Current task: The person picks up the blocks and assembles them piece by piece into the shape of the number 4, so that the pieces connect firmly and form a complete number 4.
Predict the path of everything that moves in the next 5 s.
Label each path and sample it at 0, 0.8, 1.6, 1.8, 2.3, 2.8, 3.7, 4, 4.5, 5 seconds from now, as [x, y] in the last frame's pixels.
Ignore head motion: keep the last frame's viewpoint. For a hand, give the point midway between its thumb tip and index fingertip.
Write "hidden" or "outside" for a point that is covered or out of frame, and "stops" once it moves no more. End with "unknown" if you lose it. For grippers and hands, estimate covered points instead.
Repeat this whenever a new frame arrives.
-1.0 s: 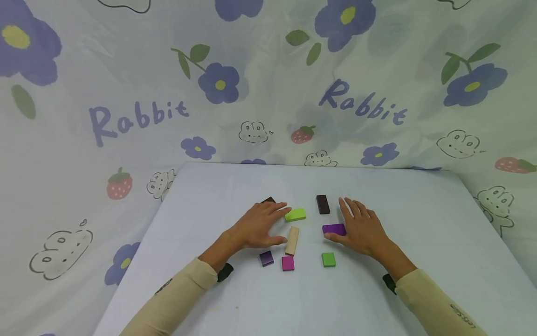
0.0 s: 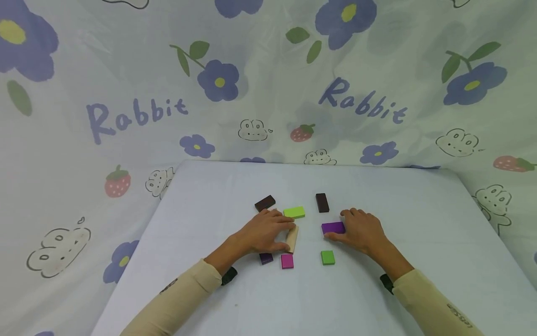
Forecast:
purple rectangular block: [333, 228] [333, 227] [331, 227] [332, 226] [332, 226] [332, 225] [321, 238] [314, 252] [308, 265] [305, 266]
long natural wood block: [291, 239] [291, 239] [292, 239] [293, 238] [292, 238] [293, 238] [301, 231] [304, 231] [305, 235] [302, 236]
left hand: [284, 239] [283, 240] [284, 240] [285, 240] [283, 240] [284, 239] [291, 231] [294, 232] [294, 235] [292, 237]
right hand: [327, 228] [326, 230] [321, 228] [323, 229] [325, 230] [326, 230] [314, 242] [306, 255] [300, 267] [297, 269]

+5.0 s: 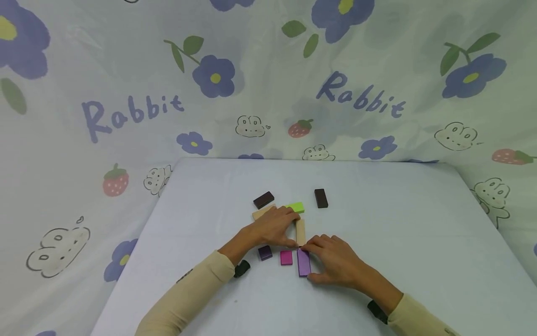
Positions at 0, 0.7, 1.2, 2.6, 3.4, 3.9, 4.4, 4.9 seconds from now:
left hand: [291, 234] [291, 232] [292, 233] [292, 234] [293, 231] [296, 240] [298, 247] [298, 249]
right hand: [296, 265] [297, 263] [297, 263] [296, 261] [297, 263] [306, 254] [313, 250] [315, 250]

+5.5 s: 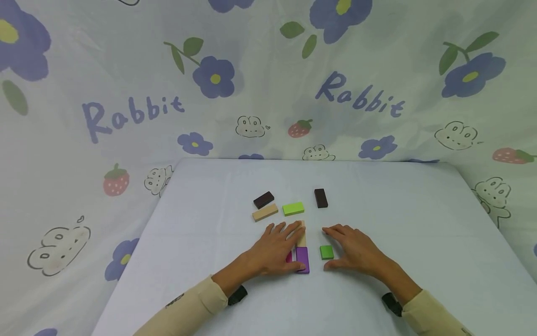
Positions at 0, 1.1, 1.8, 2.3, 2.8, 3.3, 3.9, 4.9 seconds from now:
green square block: [326, 252] [326, 252] [327, 251] [326, 251] [327, 251] [326, 247] [323, 234] [312, 218]
right hand: [315, 250] [315, 254] [315, 255] [315, 256] [317, 256] [317, 252] [315, 239] [302, 223]

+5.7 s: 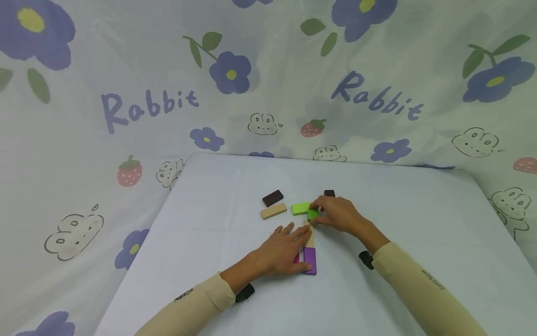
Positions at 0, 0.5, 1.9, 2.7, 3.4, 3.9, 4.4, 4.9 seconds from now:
right hand: [302, 219] [298, 218] [298, 218] [299, 218] [313, 206] [325, 200] stops

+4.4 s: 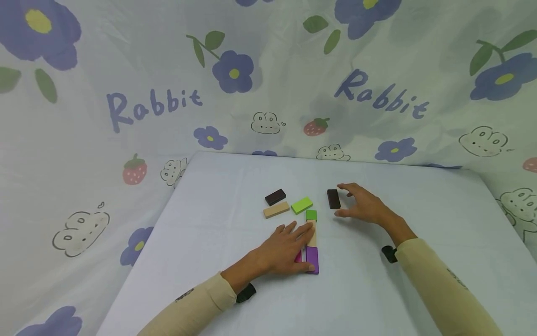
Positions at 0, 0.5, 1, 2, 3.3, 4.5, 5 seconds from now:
dark brown rectangular block: [333, 199] [333, 199] [333, 199] [334, 198] [321, 198] [310, 200] [310, 199]
right hand: [329, 200] [331, 200] [329, 200] [327, 199] [314, 198] [304, 200] [303, 201]

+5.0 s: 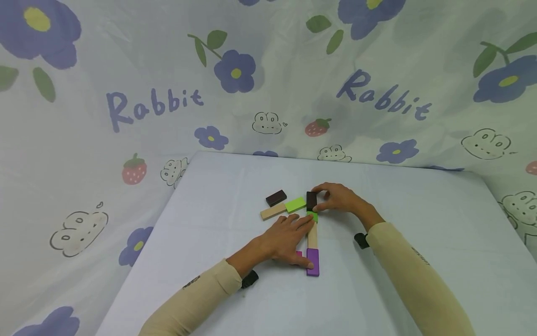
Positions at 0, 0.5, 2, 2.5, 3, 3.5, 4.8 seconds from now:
right hand: [304, 202] [305, 203] [305, 203] [305, 202] [305, 212] [304, 226] unknown

